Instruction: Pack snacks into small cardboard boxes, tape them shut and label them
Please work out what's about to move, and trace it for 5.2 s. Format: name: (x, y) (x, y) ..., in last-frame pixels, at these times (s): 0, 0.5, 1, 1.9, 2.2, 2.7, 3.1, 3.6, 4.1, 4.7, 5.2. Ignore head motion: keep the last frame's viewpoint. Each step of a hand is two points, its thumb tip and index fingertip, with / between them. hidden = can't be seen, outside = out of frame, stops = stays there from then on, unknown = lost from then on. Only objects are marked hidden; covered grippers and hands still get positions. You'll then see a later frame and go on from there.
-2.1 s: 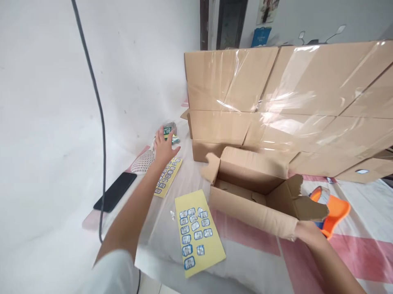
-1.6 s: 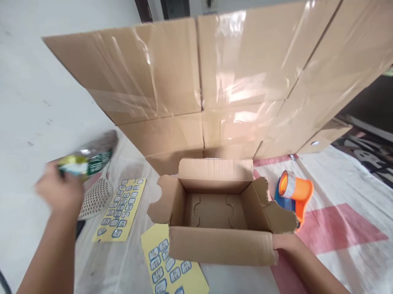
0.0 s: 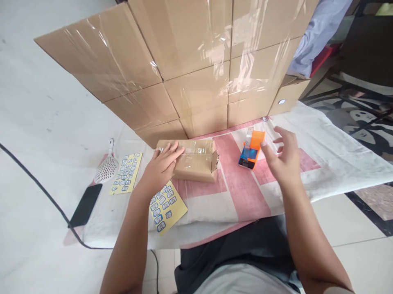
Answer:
orange and blue tape dispenser: (252, 149) (254, 156) (254, 159) (297, 143) (247, 152) stops
yellow sheet of labels: (167, 207) (167, 207) (167, 207) (167, 207) (167, 207) (167, 207) (167, 207) (167, 207) (168, 205) (171, 213) (167, 222)
strip of clear tape: hidden hidden (242, 175) (220, 179) (226, 184) (216, 170) (193, 149) (187, 145) (184, 148) stops
left hand: (178, 159)/(185, 149) (218, 174)/(212, 165) (247, 188)/(245, 194) (223, 182)/(224, 184) (231, 183)/(228, 183) (209, 179)/(200, 171) (200, 169)/(188, 142) (201, 168)/(197, 152) (184, 220)/(174, 198) (175, 241)/(178, 217) (177, 239)/(174, 230)
right hand: (253, 145)/(266, 126) (256, 158)/(259, 164) (263, 169)/(264, 174) (308, 137)/(297, 143) (252, 150)/(260, 144) (225, 161)/(228, 169) (190, 141)/(196, 146) (173, 122)/(184, 109) (215, 198)/(213, 198) (190, 233)/(190, 224) (178, 230)/(189, 241)

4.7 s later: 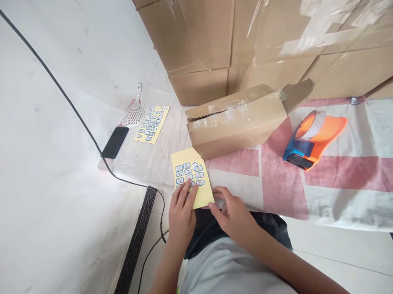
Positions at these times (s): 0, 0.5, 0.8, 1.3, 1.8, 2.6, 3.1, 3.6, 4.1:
small cardboard box: (236, 123) (236, 123) (236, 123) (236, 123) (236, 123) (236, 123) (245, 121) (246, 113) (249, 117)
yellow sheet of labels: (192, 177) (188, 185) (187, 182) (187, 181) (170, 159) (208, 169) stops
small blue and white label sticker: (200, 182) (200, 182) (197, 186) (191, 192) (161, 178) (226, 142) (273, 117) (264, 141) (280, 121)
left hand: (190, 202)/(199, 183) (194, 202)/(193, 194) (191, 191)/(192, 187) (187, 192)/(188, 188) (155, 189)/(156, 180) (244, 160)/(244, 139) (230, 143)/(237, 107) (239, 142)/(236, 117) (256, 142)/(261, 118)
right hand: (209, 203)/(208, 194) (198, 196)/(207, 209) (195, 192)/(205, 203) (190, 190)/(202, 201) (183, 165)/(186, 154) (293, 161)/(282, 167) (324, 96)/(293, 111) (287, 134)/(278, 143) (306, 114)/(292, 128)

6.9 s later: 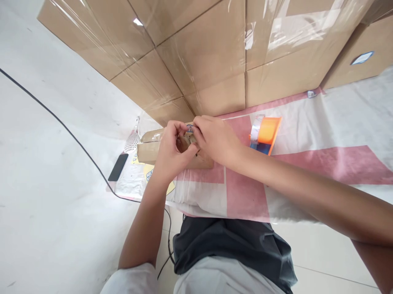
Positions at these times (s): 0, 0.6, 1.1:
small blue and white label sticker: (190, 129) (189, 139) (206, 146)
right hand: (196, 128)/(196, 136) (195, 141)/(197, 148) (214, 140)/(210, 145)

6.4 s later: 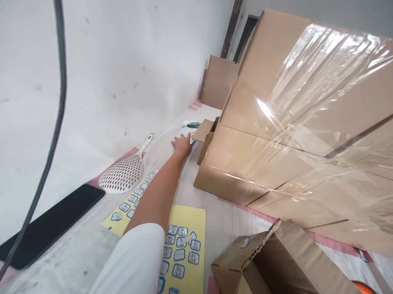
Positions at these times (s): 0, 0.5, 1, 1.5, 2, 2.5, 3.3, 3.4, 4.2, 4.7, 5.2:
orange and blue tape dispenser: (364, 288) (364, 288) (364, 288) (364, 288) (364, 288) (364, 288) (364, 288) (364, 288) outside outside outside
white snack pouches: (189, 131) (224, 181) hidden hidden hidden hidden hidden hidden hidden hidden hidden

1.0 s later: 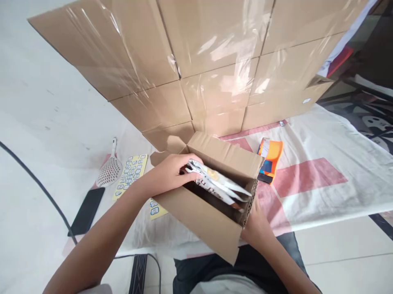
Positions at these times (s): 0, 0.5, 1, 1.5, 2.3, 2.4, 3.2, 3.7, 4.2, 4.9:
orange and blue tape dispenser: (268, 159) (268, 159) (268, 159) (268, 159) (268, 159) (268, 159) (282, 156) (288, 153) (283, 156) (284, 157)
small cardboard box: hidden (203, 192) (208, 183) (211, 178) (212, 174) (212, 172) (205, 173) stops
left hand: (196, 174)/(198, 167) (152, 244)/(149, 168) (169, 221)/(168, 176) (180, 175)/(168, 156) (220, 193)/(210, 170) (220, 192)/(209, 169) (274, 180)/(275, 180) (271, 178)/(270, 172) (271, 180)/(266, 183) (273, 188)/(268, 191)

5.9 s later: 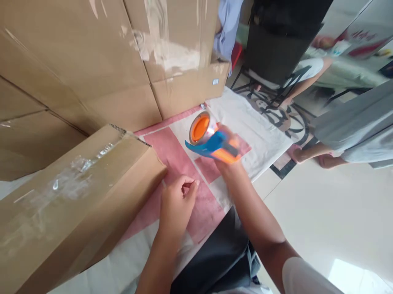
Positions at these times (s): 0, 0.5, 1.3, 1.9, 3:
orange and blue tape dispenser: (211, 139) (192, 149) stops
strip of clear tape: (196, 181) (186, 185) (111, 186) (42, 236) (51, 175)
left hand: (196, 183)/(195, 188) (190, 193)/(187, 197) (124, 232)/(119, 199) (53, 287)/(69, 267) (86, 210)/(44, 187)
right hand: (215, 122)/(206, 132) (211, 138)/(216, 134) (50, 183)/(104, 174) (3, 211)/(64, 179) (67, 159)/(90, 159)

